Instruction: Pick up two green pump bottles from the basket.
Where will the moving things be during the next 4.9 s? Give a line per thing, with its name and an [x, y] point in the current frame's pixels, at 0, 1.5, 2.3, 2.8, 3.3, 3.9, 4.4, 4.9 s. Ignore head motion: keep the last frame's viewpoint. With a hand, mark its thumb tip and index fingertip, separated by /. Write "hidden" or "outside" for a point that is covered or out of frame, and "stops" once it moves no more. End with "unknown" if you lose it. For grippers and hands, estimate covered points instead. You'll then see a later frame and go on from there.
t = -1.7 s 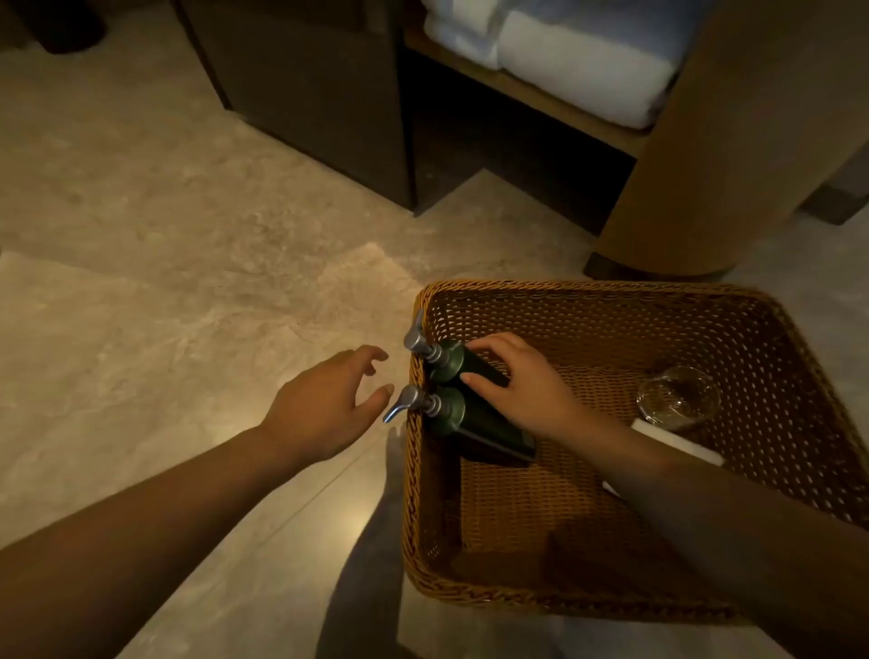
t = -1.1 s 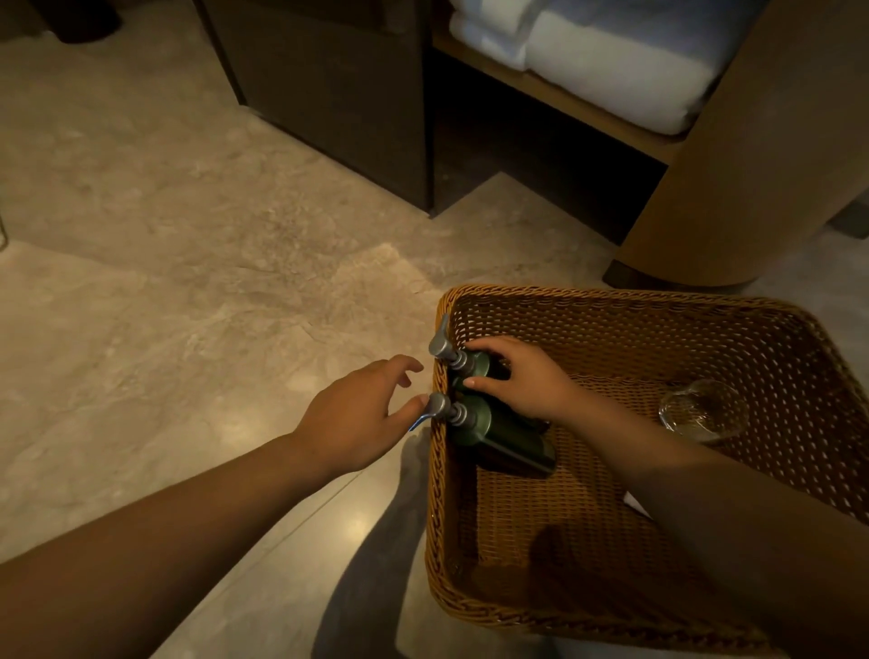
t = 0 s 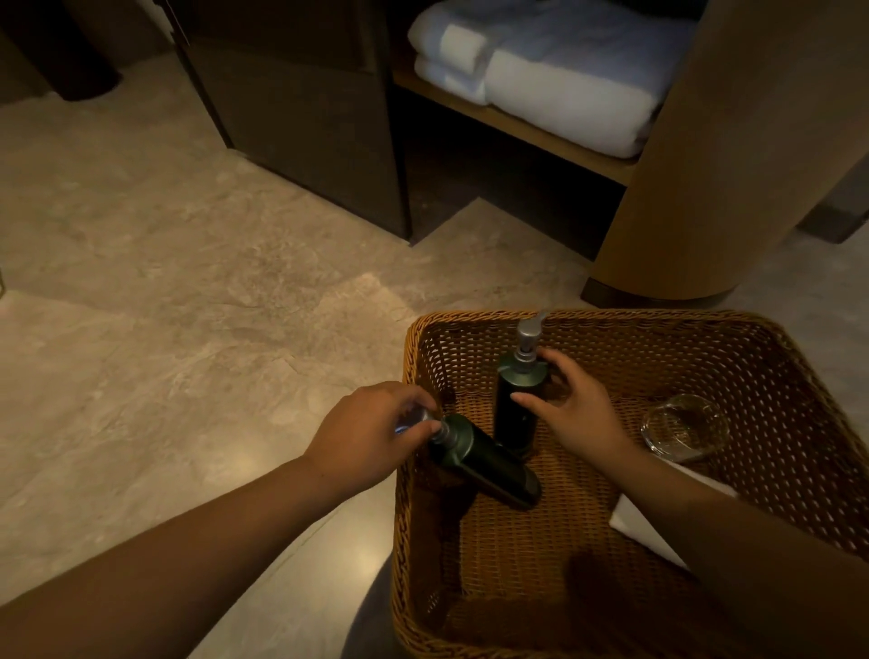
green pump bottle: [519, 398] [592, 395] [583, 402] [573, 406] [579, 402] [576, 381] [561, 268] hidden
green pump bottle: [482, 461] [479, 409] [483, 397] [515, 426] [515, 419] [515, 405] [465, 330] hidden
left hand: [440, 420]/[440, 404] [495, 429]/[456, 372] [502, 403]/[470, 358] [531, 409]/[502, 362] [535, 397]/[501, 356] [524, 352]/[498, 315] [476, 211]/[462, 171] unknown
right hand: [514, 396]/[527, 347] [585, 384]/[610, 342] [580, 389]/[604, 348] [569, 391]/[587, 348] [574, 391]/[598, 344] [570, 370]/[587, 321] [563, 250]/[591, 172] unknown

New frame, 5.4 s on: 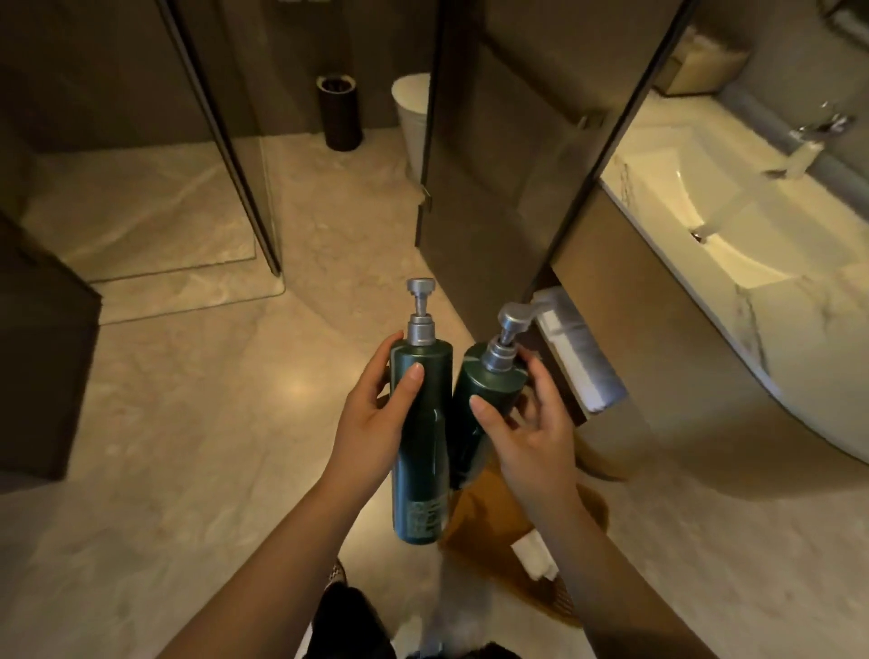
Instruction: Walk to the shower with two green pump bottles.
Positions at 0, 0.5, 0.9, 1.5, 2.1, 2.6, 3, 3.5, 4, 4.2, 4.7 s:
green pump bottle: [481, 405] [240, 380] [199, 321] [112, 172] outside outside outside outside outside outside outside
green pump bottle: [421, 435] [174, 388] [132, 327] [56, 177] outside outside outside outside outside outside outside
left hand: [419, 369]/[412, 325] [172, 326]/[173, 285] [120, 271]/[124, 249] [26, 133]/[12, 122] outside outside outside outside outside outside outside
right hand: [472, 405]/[512, 348] [239, 356]/[264, 304] [180, 297]/[210, 251] [88, 155]/[105, 119] outside outside outside outside outside outside outside

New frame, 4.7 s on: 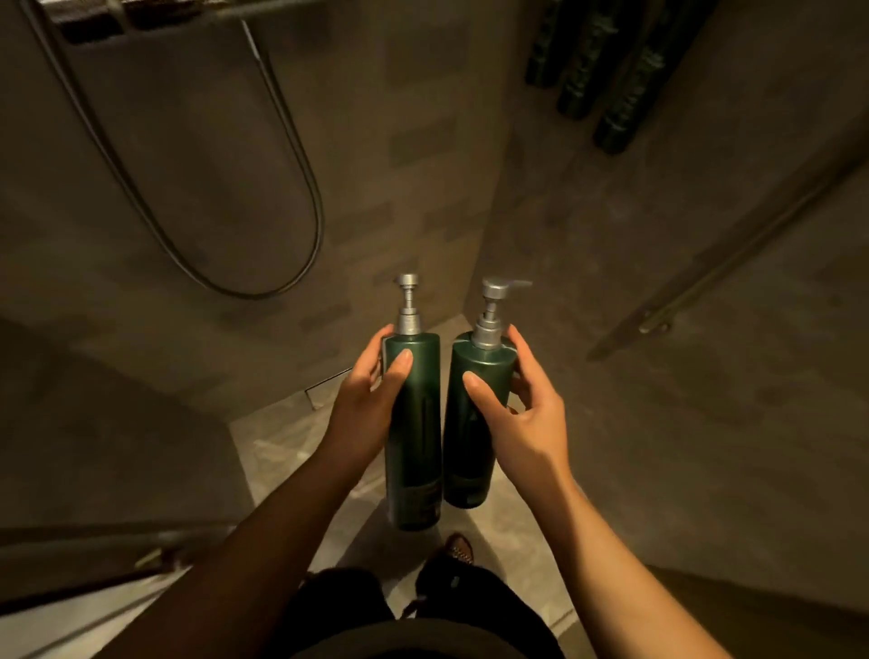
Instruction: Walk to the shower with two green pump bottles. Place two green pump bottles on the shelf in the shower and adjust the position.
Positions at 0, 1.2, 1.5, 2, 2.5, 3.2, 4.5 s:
green pump bottle: [477, 412] [80, 283] [30, 247] outside outside outside hidden
green pump bottle: [413, 421] [14, 350] outside outside outside outside hidden
left hand: [409, 351]/[407, 322] outside outside outside outside unknown
right hand: [464, 374]/[506, 323] [48, 282]/[12, 200] outside outside outside unknown

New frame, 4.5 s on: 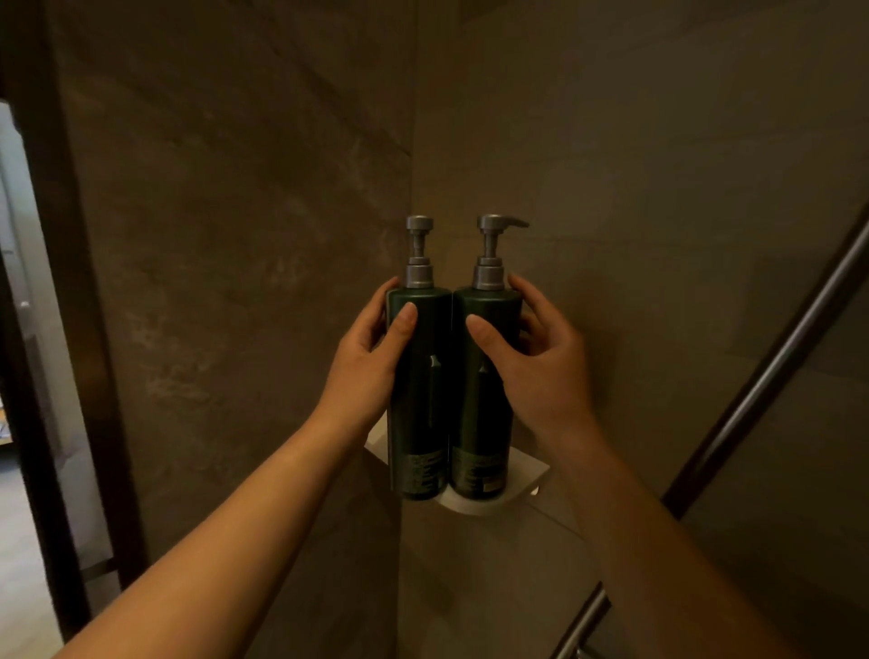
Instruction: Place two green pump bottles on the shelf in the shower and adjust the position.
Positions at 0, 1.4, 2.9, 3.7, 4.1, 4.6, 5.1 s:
green pump bottle: [485, 383] [402, 364] [439, 372] [445, 375] [443, 370] [451, 367] [457, 357]
green pump bottle: [420, 383] [382, 358] [391, 357] [396, 363] [403, 362] [421, 358] [434, 348]
left hand: [415, 308]/[405, 272] [392, 363]/[382, 297] [381, 386]/[384, 329] [387, 394]/[387, 339] [397, 404]/[386, 342] [415, 415]/[399, 347] [429, 400]/[414, 340]
right hand: [474, 317]/[507, 269] [422, 374]/[459, 338] [440, 398]/[487, 354] [442, 408]/[493, 364] [446, 409]/[479, 368] [443, 416]/[487, 371] [449, 403]/[487, 363]

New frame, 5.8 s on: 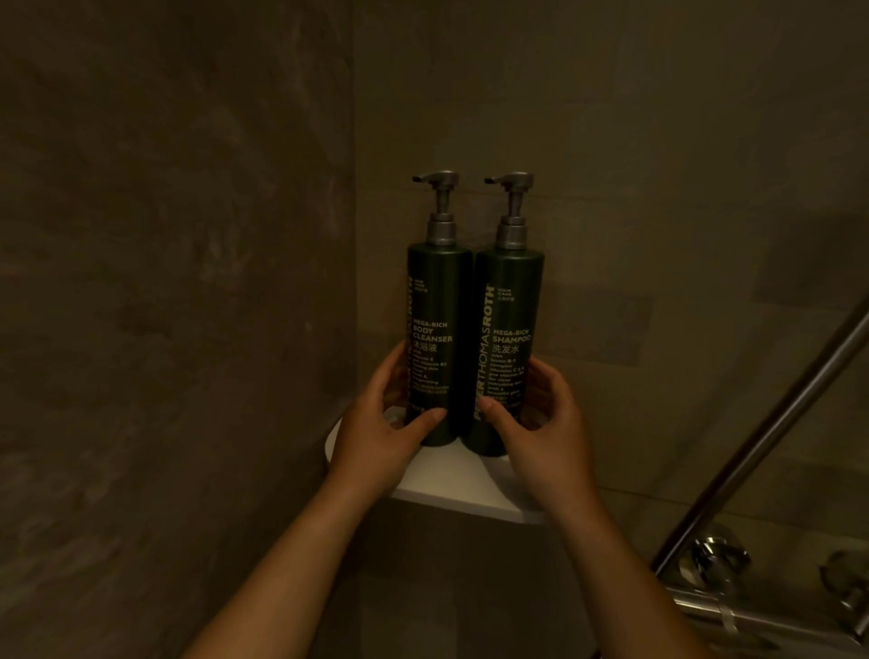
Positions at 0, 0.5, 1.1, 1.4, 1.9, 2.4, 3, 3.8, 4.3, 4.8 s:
left hand: [442, 412]/[410, 337] [436, 400]/[408, 338] [440, 390]/[407, 328] [435, 338]/[394, 274] [495, 285]/[484, 218] [503, 289]/[494, 237] [499, 292]/[495, 244] [499, 295]/[497, 218] [448, 321]/[420, 245] [449, 373]/[412, 297]
right hand: [479, 402]/[515, 352] [474, 401]/[514, 360] [484, 381]/[518, 337] [514, 329]/[543, 289] [537, 200]/[553, 167] [515, 169]/[510, 151] [512, 186]/[497, 155] [529, 196]/[533, 145] [506, 315]/[538, 237] [494, 371]/[532, 294]

